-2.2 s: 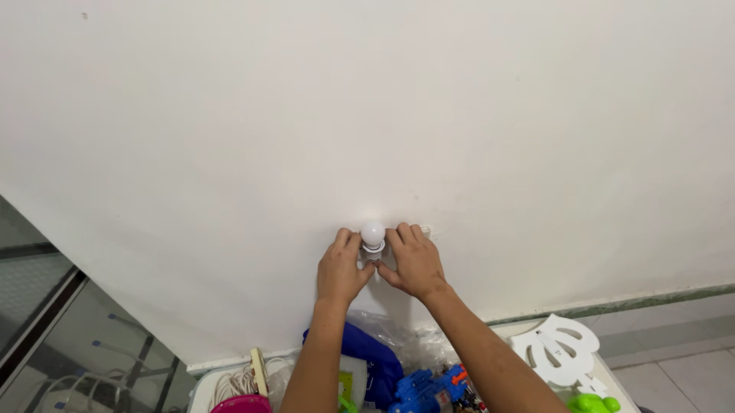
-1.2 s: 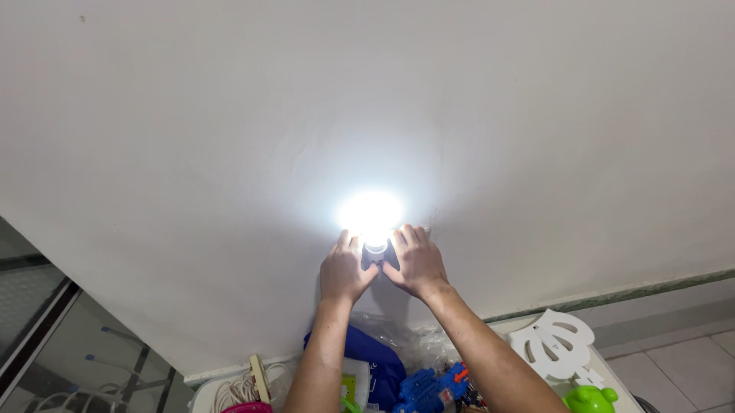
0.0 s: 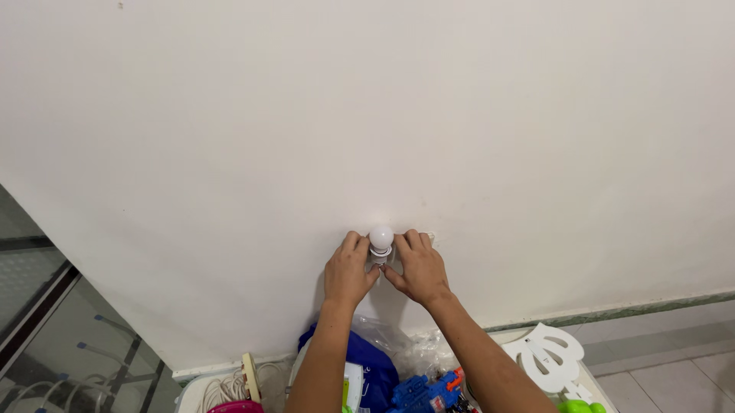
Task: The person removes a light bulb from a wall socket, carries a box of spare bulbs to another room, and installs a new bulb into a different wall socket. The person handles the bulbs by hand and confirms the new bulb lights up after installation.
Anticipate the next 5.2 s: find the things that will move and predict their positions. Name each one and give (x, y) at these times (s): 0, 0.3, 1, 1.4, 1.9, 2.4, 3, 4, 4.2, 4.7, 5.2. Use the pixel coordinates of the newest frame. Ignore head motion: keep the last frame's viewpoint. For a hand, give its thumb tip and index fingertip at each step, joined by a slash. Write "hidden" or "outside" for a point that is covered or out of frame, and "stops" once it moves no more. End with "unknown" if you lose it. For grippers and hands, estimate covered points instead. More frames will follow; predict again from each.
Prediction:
cardboard box of bulbs: hidden hidden hidden hidden hidden hidden outside outside (460, 394) (456, 365) (454, 380)
left hand: (375, 269)/(368, 245) (378, 268)/(367, 246) (374, 268)/(369, 245) (374, 267)/(369, 246) (377, 271)/(371, 244) (376, 269)/(366, 248) (381, 312)/(361, 258) outside (432, 374)/(419, 383) (343, 322)/(338, 325) (309, 329)/(309, 336)
right hand: (385, 270)/(393, 239) (389, 268)/(396, 243) (385, 269)/(394, 238) (385, 270)/(393, 238) (386, 270)/(393, 238) (387, 268)/(395, 240) (454, 334)/(457, 300) (500, 408)/(509, 395) (490, 403)/(493, 380) (487, 368)/(487, 358) (477, 383)/(483, 371)

